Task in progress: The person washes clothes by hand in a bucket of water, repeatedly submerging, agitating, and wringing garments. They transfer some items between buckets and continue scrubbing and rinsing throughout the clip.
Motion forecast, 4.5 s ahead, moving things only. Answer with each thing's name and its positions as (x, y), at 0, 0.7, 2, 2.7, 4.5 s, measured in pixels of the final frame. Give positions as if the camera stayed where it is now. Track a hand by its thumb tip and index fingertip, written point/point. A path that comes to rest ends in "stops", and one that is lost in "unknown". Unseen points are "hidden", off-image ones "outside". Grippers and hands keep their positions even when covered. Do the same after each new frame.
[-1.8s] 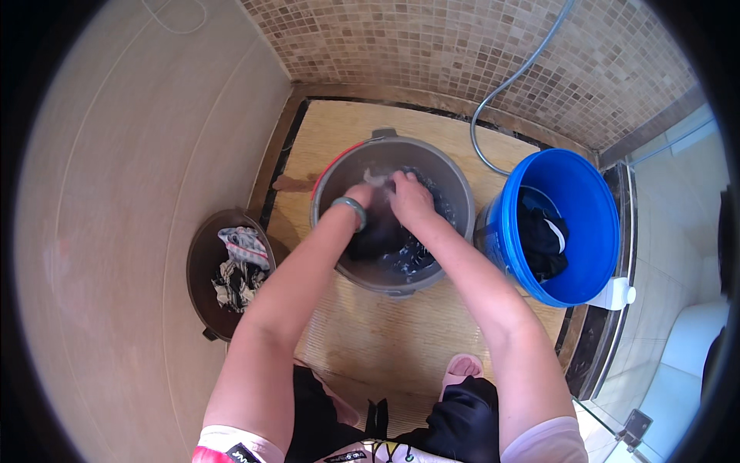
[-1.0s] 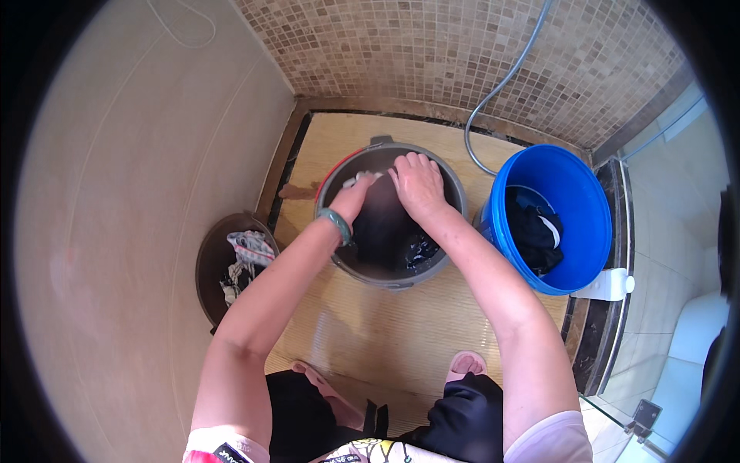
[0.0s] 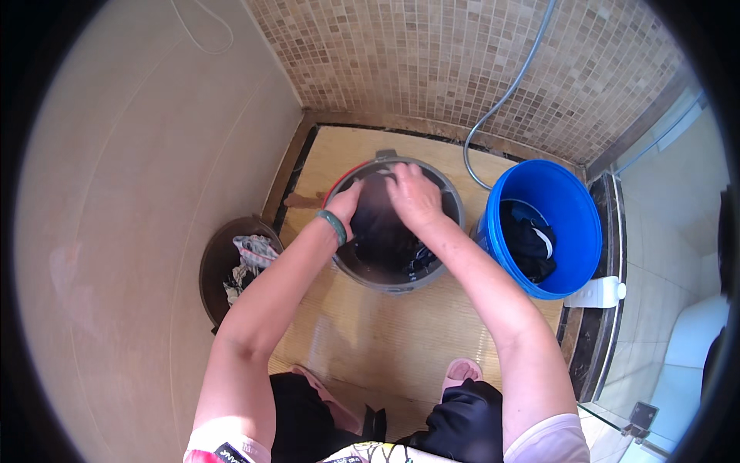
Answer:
black garment with white band: (380, 222) (379, 244) (374, 226) (371, 163) (384, 140)
left hand: (359, 183)/(370, 191) (364, 244)/(365, 228) (348, 165)/(351, 171) (303, 94)/(323, 92) outside
right hand: (382, 190)/(389, 181) (399, 223)/(402, 216) (397, 217)/(403, 205) (454, 92)/(429, 77) outside

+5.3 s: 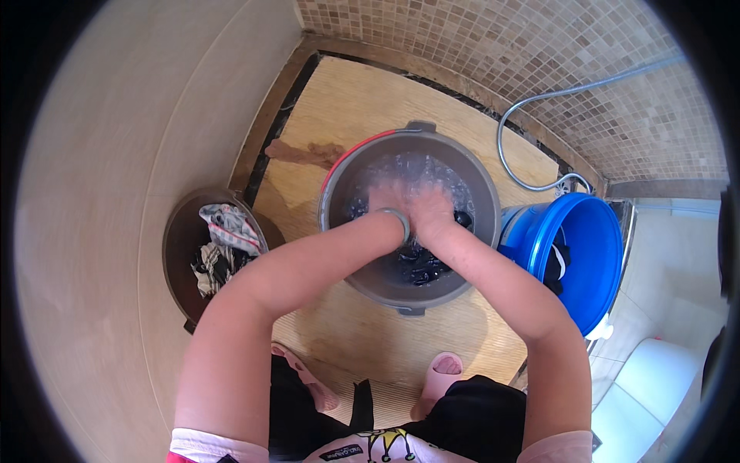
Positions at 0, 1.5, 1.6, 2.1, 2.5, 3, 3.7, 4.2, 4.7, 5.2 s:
black garment with white band: (423, 260) (419, 201) (410, 200) (425, 208) (440, 222) (418, 196) (414, 186) (398, 189) (382, 220) (376, 209)
left hand: (410, 213)/(404, 189) (359, 171)/(366, 172) (346, 161)/(355, 160) (388, 208)/(422, 226) (418, 188)/(431, 183) (429, 211)/(438, 200) (381, 202)/(395, 194) (443, 212)/(421, 179) (345, 192)/(376, 176) (374, 201)/(381, 187)
right hand: (413, 213)/(413, 197) (429, 138)/(418, 136) (421, 121)/(409, 116) (414, 195)/(422, 180) (430, 173)/(448, 174) (419, 196)/(419, 181) (386, 223)/(387, 217) (413, 175)/(427, 144) (407, 254)/(384, 223) (366, 254)/(378, 245)

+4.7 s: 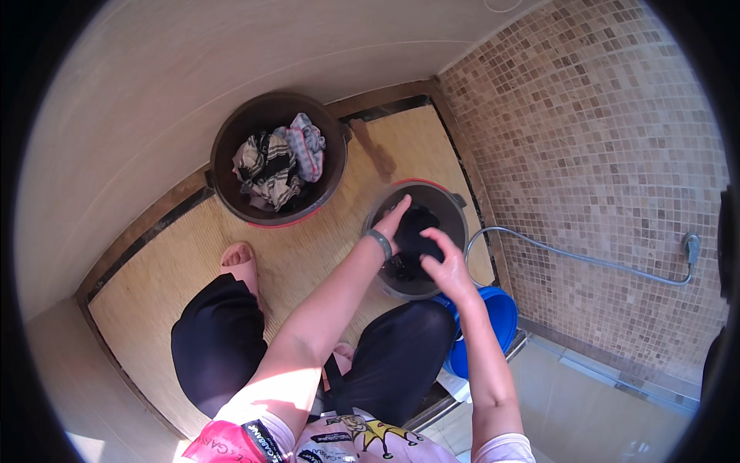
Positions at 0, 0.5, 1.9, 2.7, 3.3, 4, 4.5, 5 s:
black garment with white band: (415, 231) (415, 223) (421, 244) (406, 259) (426, 243) (399, 265) (403, 256) (437, 256)
left hand: (405, 199)/(421, 207) (409, 218)/(417, 214) (419, 238)/(422, 216) (413, 227)/(411, 222) (418, 225)/(420, 207) (393, 242)/(389, 235) (397, 235)/(398, 225) (406, 260)/(401, 245)
right hand: (424, 258)/(425, 234) (402, 241)/(407, 242) (421, 237)/(429, 219) (419, 235)/(421, 233) (445, 245)/(448, 232) (405, 246)/(401, 241) (418, 249)/(423, 237) (476, 266)/(483, 255)

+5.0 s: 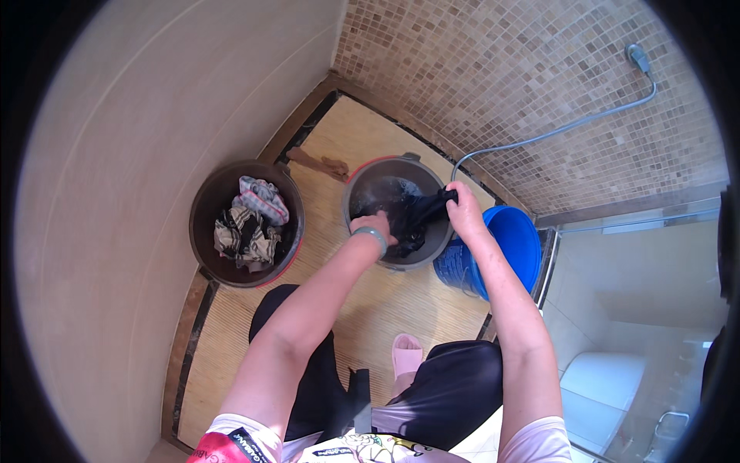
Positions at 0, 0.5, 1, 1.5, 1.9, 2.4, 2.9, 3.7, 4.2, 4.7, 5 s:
black garment with white band: (413, 215) (439, 188) (396, 210) (388, 234) (420, 199) (380, 194) (396, 193) (397, 219) (394, 198) (420, 205) (394, 225)
left hand: (391, 237)/(379, 228) (396, 200)/(388, 194) (381, 219)/(381, 210) (380, 221)/(380, 219) (407, 182)/(418, 190) (387, 193)/(402, 197) (387, 195)/(403, 198) (428, 259)/(423, 246) (388, 195)/(400, 200) (425, 227)/(430, 211) (389, 187)/(400, 192)
right hand: (451, 200)/(450, 188) (503, 162)/(509, 142) (397, 233)/(398, 213) (394, 226)/(395, 219) (418, 196)/(430, 197) (376, 206)/(390, 202) (374, 208)/(381, 208) (408, 226)/(416, 208) (383, 217)/(387, 214) (434, 177)/(417, 184) (391, 201)/(392, 197)

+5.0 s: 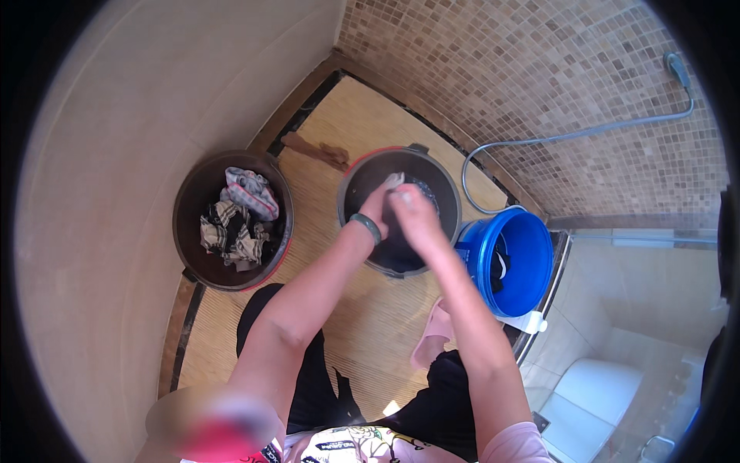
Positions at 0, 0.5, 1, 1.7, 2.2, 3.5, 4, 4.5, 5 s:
black garment with white band: (397, 223) (385, 215) (384, 227) (394, 220) (390, 224) (407, 222) (404, 218) (413, 228) (411, 233)
left hand: (393, 179)/(406, 184) (369, 189)/(375, 193) (369, 191)/(374, 199) (386, 217)/(368, 195) (387, 211)/(370, 199) (400, 232)/(399, 210) (411, 171)/(412, 176) (391, 229)/(401, 217) (386, 211)/(391, 206)
right hand: (393, 197)/(395, 192) (380, 204)/(389, 185) (382, 199)/(385, 191) (398, 240)/(403, 206) (387, 208)/(395, 203) (425, 223)/(429, 212) (442, 235)/(439, 219) (455, 240)/(451, 231) (441, 264)/(446, 259)

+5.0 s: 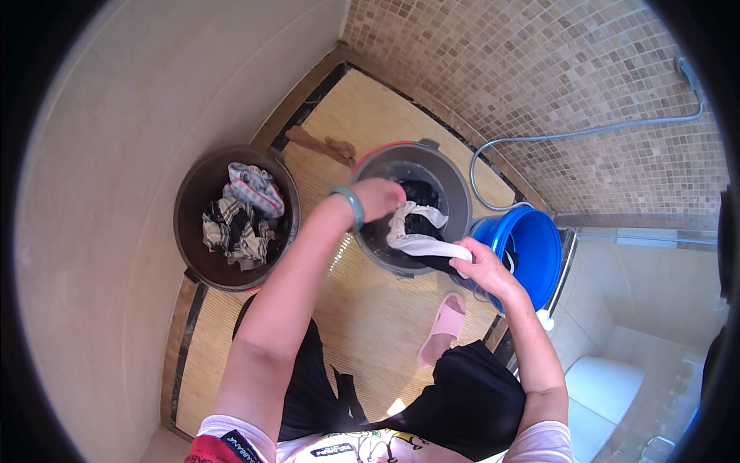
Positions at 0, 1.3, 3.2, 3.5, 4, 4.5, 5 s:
black garment with white band: (420, 231) (462, 209) (424, 200) (409, 191) (410, 200) (466, 187) (435, 194)
left hand: (394, 210)/(399, 204) (453, 160)/(455, 158) (396, 208)/(400, 182) (381, 222)/(380, 200) (381, 224)/(380, 207) (420, 234)/(403, 172) (406, 194)/(401, 173)
right hand: (451, 264)/(455, 258) (535, 226)/(543, 223) (472, 197)/(462, 183) (384, 227)/(379, 198) (372, 203)/(371, 192) (547, 173)/(541, 148) (503, 210)/(502, 189)

